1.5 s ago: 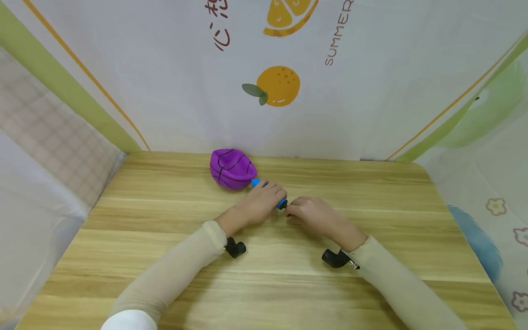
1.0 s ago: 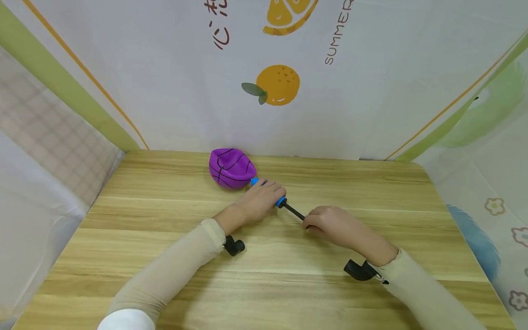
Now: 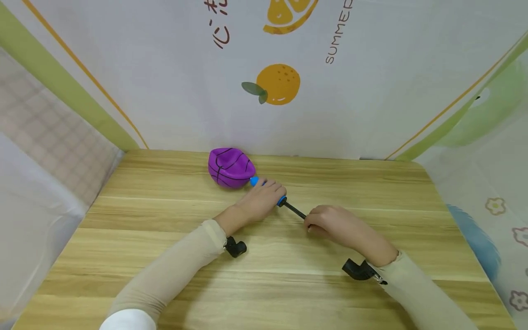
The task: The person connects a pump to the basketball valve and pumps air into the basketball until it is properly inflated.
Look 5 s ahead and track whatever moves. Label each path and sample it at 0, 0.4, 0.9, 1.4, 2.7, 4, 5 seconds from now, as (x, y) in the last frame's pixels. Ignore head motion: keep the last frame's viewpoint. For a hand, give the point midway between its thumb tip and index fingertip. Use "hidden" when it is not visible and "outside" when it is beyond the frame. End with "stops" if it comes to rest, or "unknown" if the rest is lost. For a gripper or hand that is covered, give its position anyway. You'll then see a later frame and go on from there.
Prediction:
right hand: (304, 231) (287, 219) (289, 220) (311, 236) (291, 218) (288, 219) (307, 236)

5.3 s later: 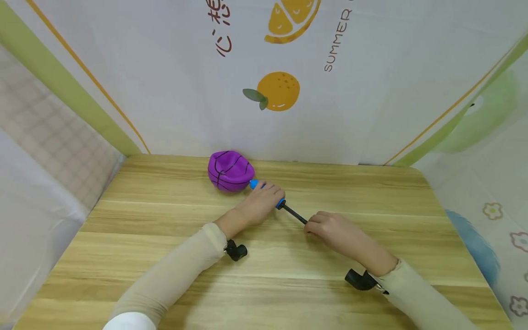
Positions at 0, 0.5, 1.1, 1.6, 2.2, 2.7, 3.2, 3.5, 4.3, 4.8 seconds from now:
right hand: (303, 235) (284, 221) (292, 231) (307, 241) (285, 223) (280, 223) (303, 240) (299, 235) (280, 220) (298, 235)

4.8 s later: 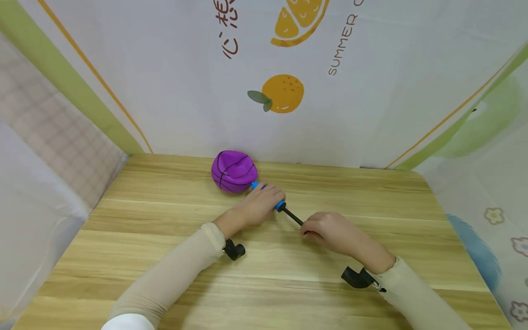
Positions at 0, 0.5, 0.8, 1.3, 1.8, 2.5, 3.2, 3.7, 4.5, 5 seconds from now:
right hand: (300, 236) (298, 237) (288, 225) (282, 220) (297, 232) (300, 234) (281, 220) (297, 230) (296, 233) (280, 222)

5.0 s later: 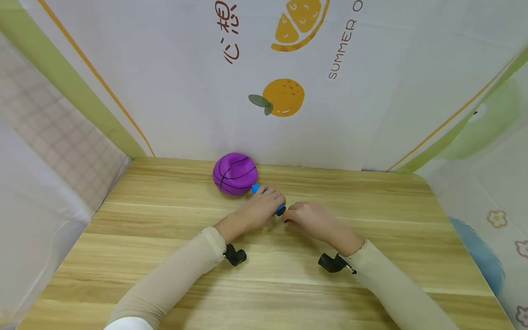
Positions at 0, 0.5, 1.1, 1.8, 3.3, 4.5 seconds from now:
right hand: (281, 224) (290, 232) (311, 245) (288, 230) (302, 239) (294, 231)

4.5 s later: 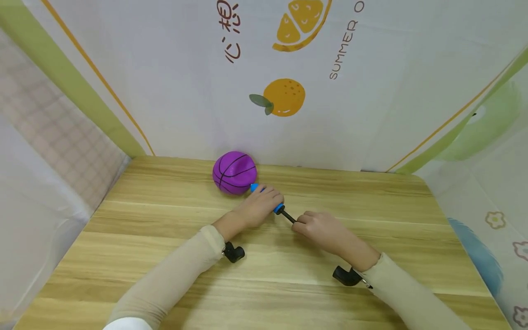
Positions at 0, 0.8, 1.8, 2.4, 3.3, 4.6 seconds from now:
right hand: (294, 231) (296, 227) (294, 224) (311, 237) (286, 218) (305, 233)

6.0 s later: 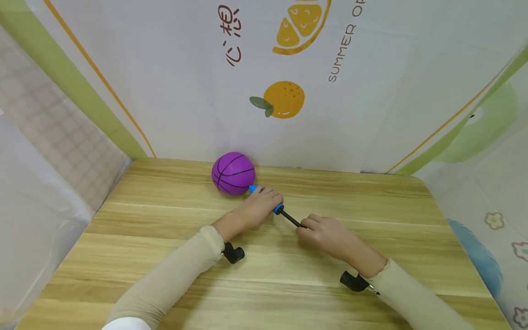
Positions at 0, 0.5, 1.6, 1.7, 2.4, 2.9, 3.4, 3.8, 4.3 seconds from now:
right hand: (297, 232) (308, 239) (285, 220) (287, 221) (307, 236) (295, 222) (283, 217) (291, 225) (307, 238)

